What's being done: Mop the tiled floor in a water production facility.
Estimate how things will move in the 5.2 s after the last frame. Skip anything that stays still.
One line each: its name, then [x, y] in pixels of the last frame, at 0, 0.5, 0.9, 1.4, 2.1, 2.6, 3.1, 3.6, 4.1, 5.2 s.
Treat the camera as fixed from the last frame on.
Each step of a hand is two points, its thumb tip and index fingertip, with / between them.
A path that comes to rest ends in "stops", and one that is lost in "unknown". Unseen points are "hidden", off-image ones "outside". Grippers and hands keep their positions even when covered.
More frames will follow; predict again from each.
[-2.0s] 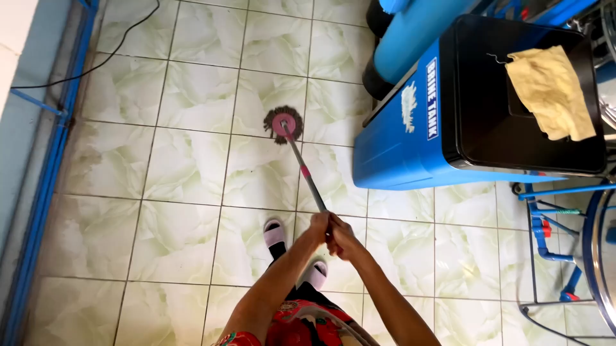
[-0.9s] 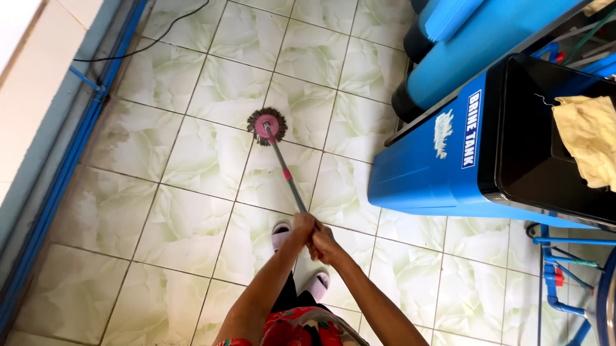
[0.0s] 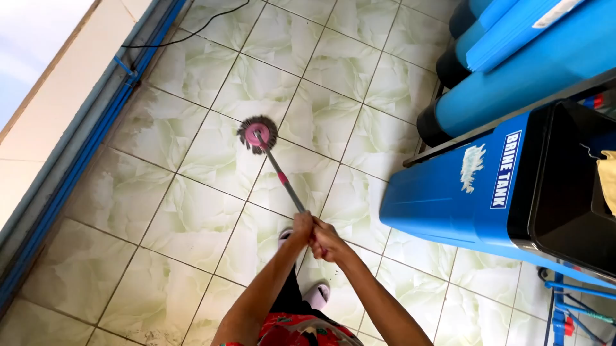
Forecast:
pink spin mop with metal handle: [283, 179] [317, 231] [281, 188] [285, 175] [316, 197] [314, 253] [271, 207] [175, 121] [184, 130] [256, 174]
left hand: [313, 212]/[311, 218] [361, 271]/[367, 278] [319, 223]/[320, 233] [314, 213]/[301, 204] [331, 234]/[319, 220] [355, 290]/[330, 278] [311, 236]/[297, 229] [212, 156]/[219, 157] [216, 169]/[212, 166] [257, 230]/[259, 220]
right hand: [310, 223]/[303, 217] [369, 289]/[362, 279] [322, 232]/[316, 224] [321, 224]/[315, 217] [333, 252]/[330, 253] [368, 316]/[358, 306] [315, 252]/[308, 258] [208, 150]/[202, 150] [219, 171]/[215, 169] [259, 236]/[258, 229]

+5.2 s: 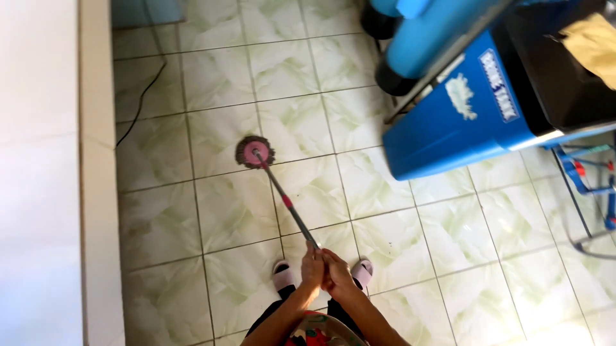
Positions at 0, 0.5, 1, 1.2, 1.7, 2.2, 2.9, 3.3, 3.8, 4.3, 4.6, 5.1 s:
pink spin mop with metal handle: [287, 202] [388, 216] [367, 260] [362, 268] [416, 257] [474, 236] [493, 266] [519, 262] [555, 260] [590, 274] [614, 271] [586, 197]
left hand: [319, 250]/[312, 240] [385, 263]/[384, 259] [334, 330]/[329, 300] [327, 345]/[326, 309] [394, 324]/[393, 289] [453, 283]/[450, 256] [470, 300]/[467, 294] [493, 286]/[496, 285] [566, 306]/[563, 300] [615, 336]/outside outside [610, 242]/outside
right hand: [325, 254]/[320, 248] [388, 269]/[384, 263] [341, 291]/[334, 299] [329, 299]/[325, 302] [382, 281]/[378, 282] [443, 256]/[440, 256] [446, 288]/[439, 292] [488, 280]/[479, 289] [535, 288]/[523, 292] [602, 320]/[582, 315] outside [583, 231]/[573, 229]

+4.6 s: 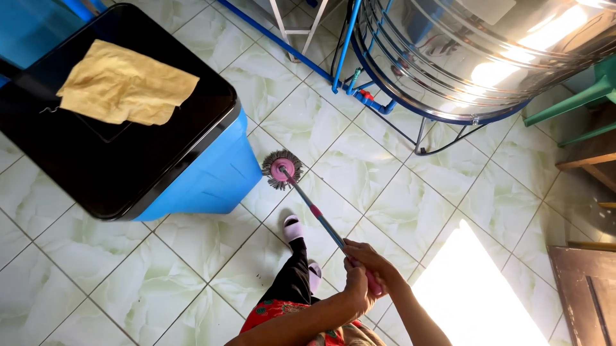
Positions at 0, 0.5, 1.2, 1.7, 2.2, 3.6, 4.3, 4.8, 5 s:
pink spin mop with metal handle: [316, 211] [278, 151] [291, 160] [333, 167] [294, 145] [315, 175] [330, 175] [337, 163] [336, 158]
left hand: [358, 259]/[371, 267] [306, 184]/[315, 185] [326, 190]/[341, 195] [372, 194]/[378, 199] [328, 171]/[340, 172] [349, 185]/[350, 192] [365, 196]/[363, 202] [355, 192]/[353, 194] [347, 185]/[350, 188]
right hand: [347, 248]/[346, 240] [300, 179]/[300, 179] [318, 188]/[317, 183] [388, 187]/[379, 188] [334, 164]/[332, 163] [350, 192]/[351, 191] [365, 205]/[369, 208] [355, 197]/[360, 204] [357, 185]/[355, 193]

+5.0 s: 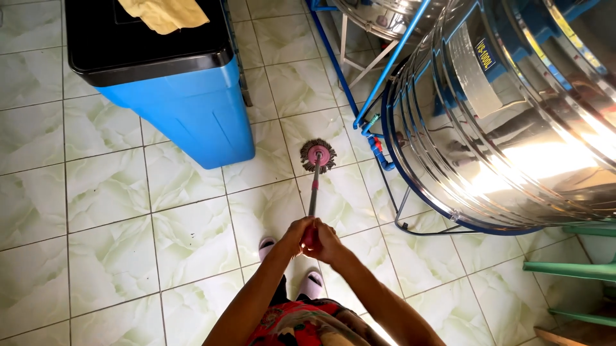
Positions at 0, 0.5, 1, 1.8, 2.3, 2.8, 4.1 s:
pink spin mop with metal handle: [315, 186] [297, 176] [287, 182] [347, 151] [319, 191] [353, 180] [336, 225]
left hand: [312, 216]/[315, 221] [278, 208]/[277, 217] [251, 213]/[261, 214] [304, 183]/[317, 174] [270, 215]/[280, 213] [305, 208]/[318, 204] [280, 237]/[295, 230]
right hand: [317, 220]/[310, 226] [286, 207]/[280, 215] [259, 213]/[249, 218] [312, 176]/[310, 180] [276, 213]/[274, 216] [317, 199]/[314, 202] [285, 234]/[279, 236]

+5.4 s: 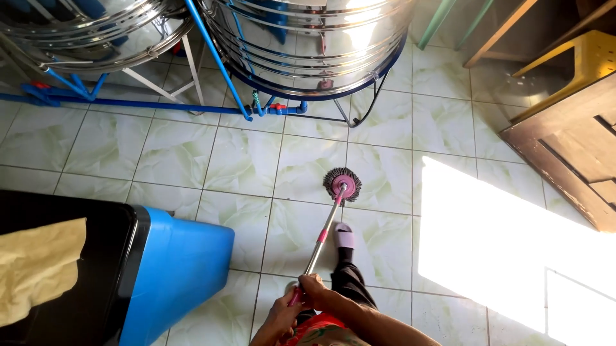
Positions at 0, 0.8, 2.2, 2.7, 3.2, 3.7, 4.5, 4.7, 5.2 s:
pink spin mop with metal handle: [322, 235] [384, 159] [390, 209] [451, 171] [431, 183] [472, 137] [494, 197] [527, 170] [473, 188]
left hand: [299, 303]/[294, 285] [378, 198]/[378, 199] [353, 250]/[349, 234] [430, 200]/[429, 193] [403, 234]/[397, 219] [457, 176]/[451, 171] [491, 207]/[476, 209] [511, 191]/[492, 190] [446, 227]/[438, 220]
right hand: [299, 280]/[297, 285] [368, 193]/[367, 194] [351, 235]/[352, 234] [422, 197]/[421, 196] [404, 213]/[401, 211] [450, 168]/[446, 170] [481, 227]/[475, 219] [503, 195]/[495, 192] [442, 217]/[439, 213]

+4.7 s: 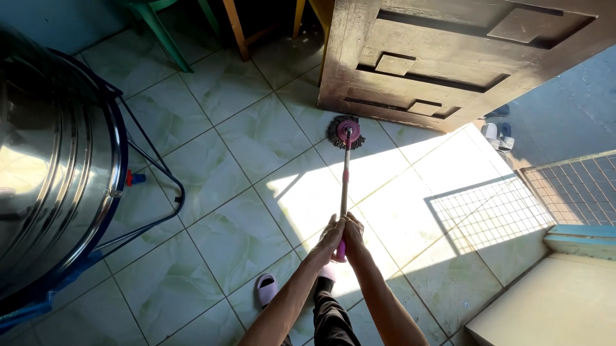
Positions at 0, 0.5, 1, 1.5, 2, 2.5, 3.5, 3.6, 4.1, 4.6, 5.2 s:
pink spin mop with metal handle: [346, 179] [316, 226] [321, 189] [311, 194] [282, 215] [244, 225] [226, 161] [231, 177] [237, 200] [255, 212] [249, 172]
left hand: [341, 218]/[333, 216] [308, 302]/[303, 291] [320, 241]/[320, 234] [321, 245]/[328, 249] [284, 277]/[282, 266] [261, 276]/[257, 271] [252, 224]/[248, 218] [254, 228]/[249, 224] [273, 234]/[272, 236] [285, 261]/[298, 278] [259, 220]/[264, 215]
right hand: [342, 220]/[335, 219] [308, 279]/[303, 275] [318, 225]/[318, 223] [319, 233]/[321, 220] [285, 258]/[290, 243] [258, 261]/[263, 244] [253, 197]/[257, 195] [263, 209]/[263, 219] [277, 238]/[270, 241] [293, 263]/[282, 261] [271, 213]/[268, 215]

